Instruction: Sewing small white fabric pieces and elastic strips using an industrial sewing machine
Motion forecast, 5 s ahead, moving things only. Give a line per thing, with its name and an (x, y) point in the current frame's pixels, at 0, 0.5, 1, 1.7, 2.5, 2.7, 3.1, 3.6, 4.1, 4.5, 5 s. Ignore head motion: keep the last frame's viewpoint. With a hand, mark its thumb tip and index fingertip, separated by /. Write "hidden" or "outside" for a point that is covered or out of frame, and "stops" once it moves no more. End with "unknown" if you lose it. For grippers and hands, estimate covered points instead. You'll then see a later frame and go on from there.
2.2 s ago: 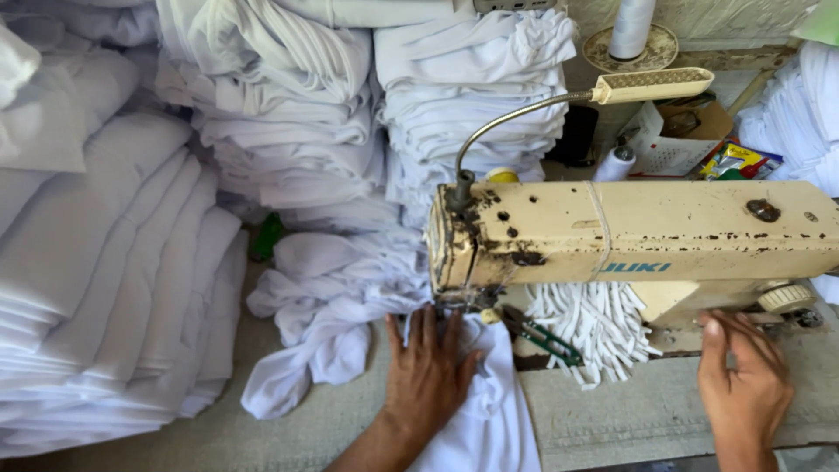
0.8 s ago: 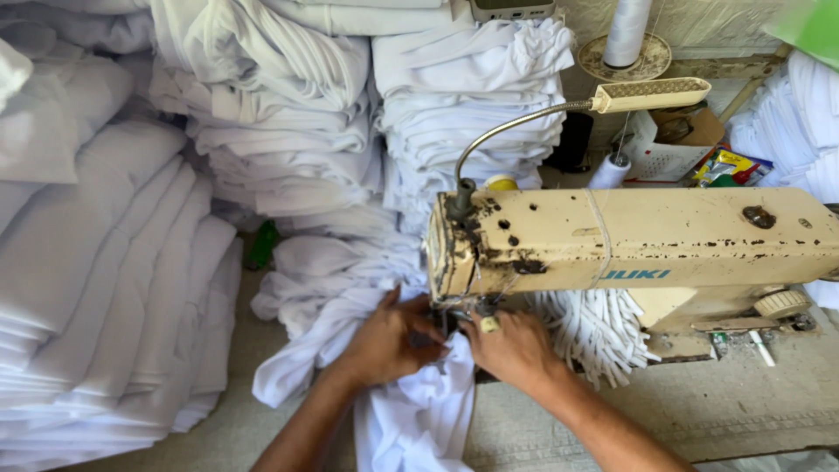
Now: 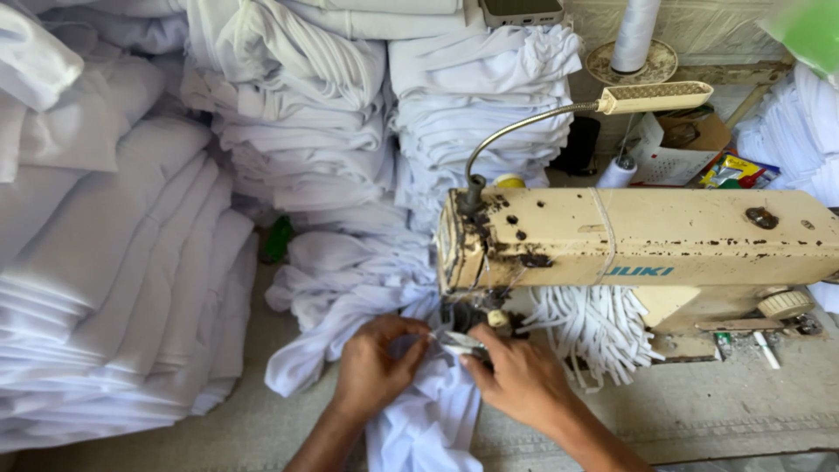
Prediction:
white fabric garment piece: (426, 417) (429, 367) (444, 385) (335, 384) (313, 415) (308, 413) (310, 390) (317, 396) stops
green thread snips: (468, 346) (515, 312) (533, 316) stops
left hand: (422, 338)/(426, 331) (458, 420)/(460, 412) (448, 461)/(423, 396) (465, 411)/(446, 409) (428, 397)/(446, 376) (427, 395)/(452, 373) (433, 353)/(449, 334) (446, 323)/(448, 317) (471, 303)/(473, 311) (437, 359)/(438, 354) (466, 400)/(485, 384)
right hand: (468, 353)/(474, 342) (507, 323)/(512, 300) (485, 371)/(484, 348) (475, 450)/(476, 470) (449, 468)/(447, 461) (456, 469)/(450, 460) (458, 398)/(449, 396) (457, 370)/(446, 348) (464, 409)/(454, 393) (472, 361)/(459, 336) (478, 399)/(472, 402)

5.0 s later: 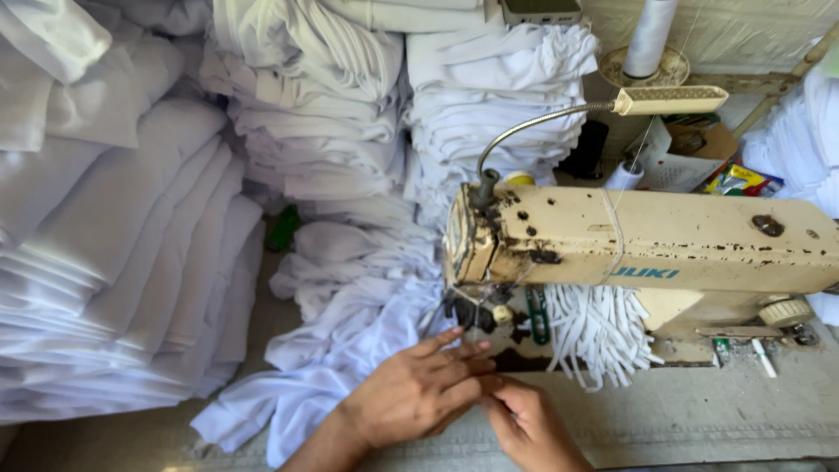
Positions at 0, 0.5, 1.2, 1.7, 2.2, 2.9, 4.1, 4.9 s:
left hand: (474, 387)/(493, 373) (486, 311)/(482, 289) (525, 330)/(510, 290) (477, 313)/(503, 284) (485, 314)/(486, 312) (488, 293)/(484, 293) (487, 285)/(475, 288) (447, 290)/(444, 293)
right hand: (482, 389)/(476, 391) (483, 383)/(469, 376) (519, 339)/(512, 351) (495, 348)/(483, 346) (510, 312)/(504, 297) (507, 293)/(509, 294) (508, 290)/(527, 312) (514, 303)/(518, 296)

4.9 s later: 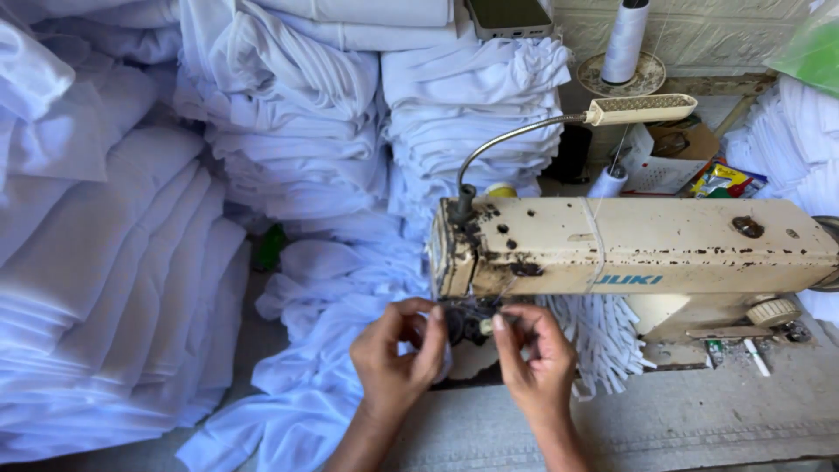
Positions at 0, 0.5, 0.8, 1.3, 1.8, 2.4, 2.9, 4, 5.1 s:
green thread snips: (533, 323) (533, 323) (533, 323) (533, 323) (533, 323) (533, 323) (533, 323) (485, 368) (519, 333)
left hand: (432, 311)/(429, 314) (439, 318)/(437, 321) (458, 319)/(453, 320) (459, 318)/(456, 317) (445, 323)/(442, 310) (463, 334)/(454, 327) (469, 386)/(481, 386) (458, 360)/(455, 362) (428, 327)/(434, 318)
right hand: (501, 321)/(505, 313) (495, 342)/(493, 346) (489, 349)/(487, 367) (529, 329)/(516, 327) (487, 388)/(490, 399) (486, 399)/(482, 398) (490, 403)/(491, 408) (483, 384)/(493, 362) unknown

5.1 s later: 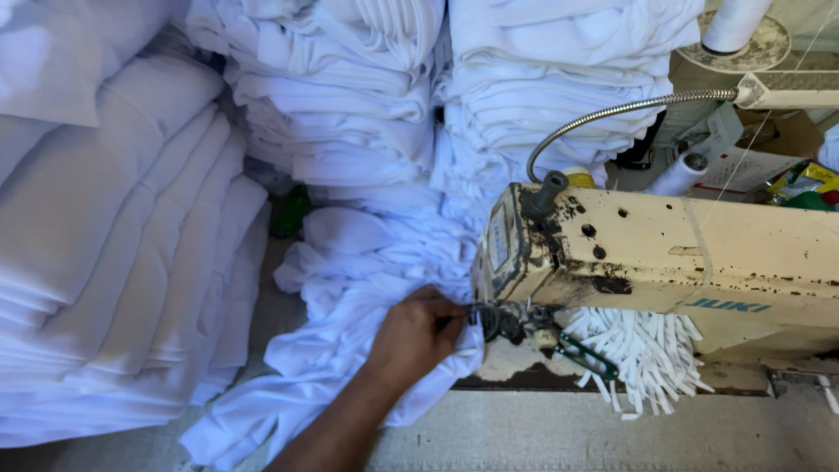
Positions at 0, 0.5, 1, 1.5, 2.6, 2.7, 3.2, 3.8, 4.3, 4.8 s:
white fabric garment piece: (328, 378) (328, 378) (328, 378) (328, 378) (328, 378) (328, 378) (328, 378) (333, 381) (358, 411) (395, 387)
left hand: (461, 321)/(468, 310) (461, 322)/(468, 311) (462, 314)/(470, 306) (463, 314)/(469, 305) (465, 313)/(471, 306) (465, 313)/(471, 306) (466, 312)/(471, 306) (453, 345)/(451, 321) (434, 347)/(436, 322) (462, 294)/(459, 294)

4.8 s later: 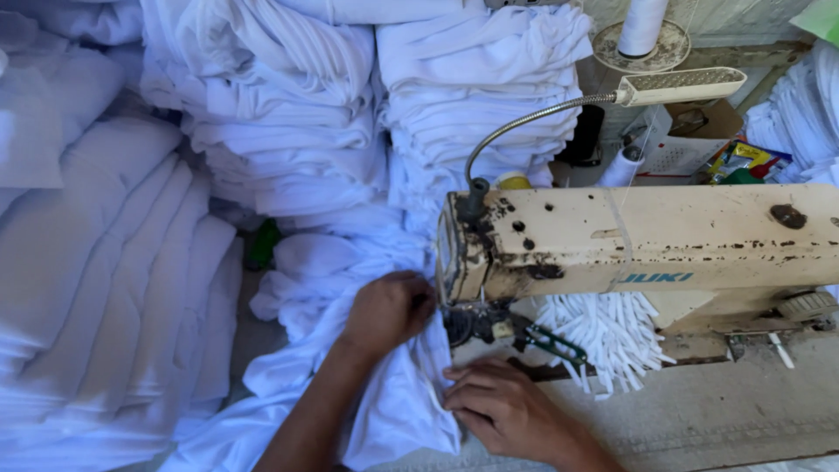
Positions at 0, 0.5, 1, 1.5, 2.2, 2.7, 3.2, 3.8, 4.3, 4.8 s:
white fabric garment piece: (380, 400) (386, 407) (337, 410) (344, 421) (318, 420) (337, 388) (330, 404) (348, 417) (330, 397) (352, 375)
left hand: (431, 302)/(428, 302) (429, 303)/(431, 298) (454, 468)/(449, 450) outside (436, 391)/(453, 370) (397, 381)/(398, 352) (450, 370)/(440, 363) outside/(469, 468) (440, 398)/(455, 377) (399, 388)/(403, 354)
right hand: (450, 408)/(448, 409) (465, 406)/(449, 386) (477, 458)/outside outside/(470, 446) (461, 444)/(455, 438) (452, 380)/(429, 357) (458, 468)/(459, 466) (480, 469)/(465, 460) (461, 442)/(458, 438) (449, 379)/(431, 358)

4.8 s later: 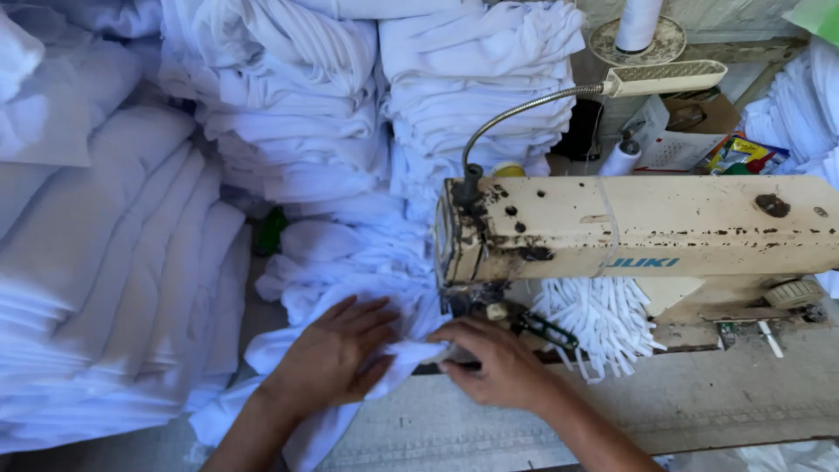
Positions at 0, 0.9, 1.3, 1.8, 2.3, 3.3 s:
white fabric garment piece: (354, 354) (360, 395) (342, 386) (340, 364) (348, 388) (356, 366)
left hand: (397, 364)/(401, 333) (451, 470)/(465, 459) (441, 388)/(455, 370) (422, 353)/(407, 359) (452, 397)/(437, 395) (442, 436)/(430, 434)
right hand: (445, 358)/(429, 338) (476, 439)/(466, 417) (453, 450)/(451, 440) (453, 354)/(444, 346) (461, 464)/(461, 454) (453, 445)/(443, 427)

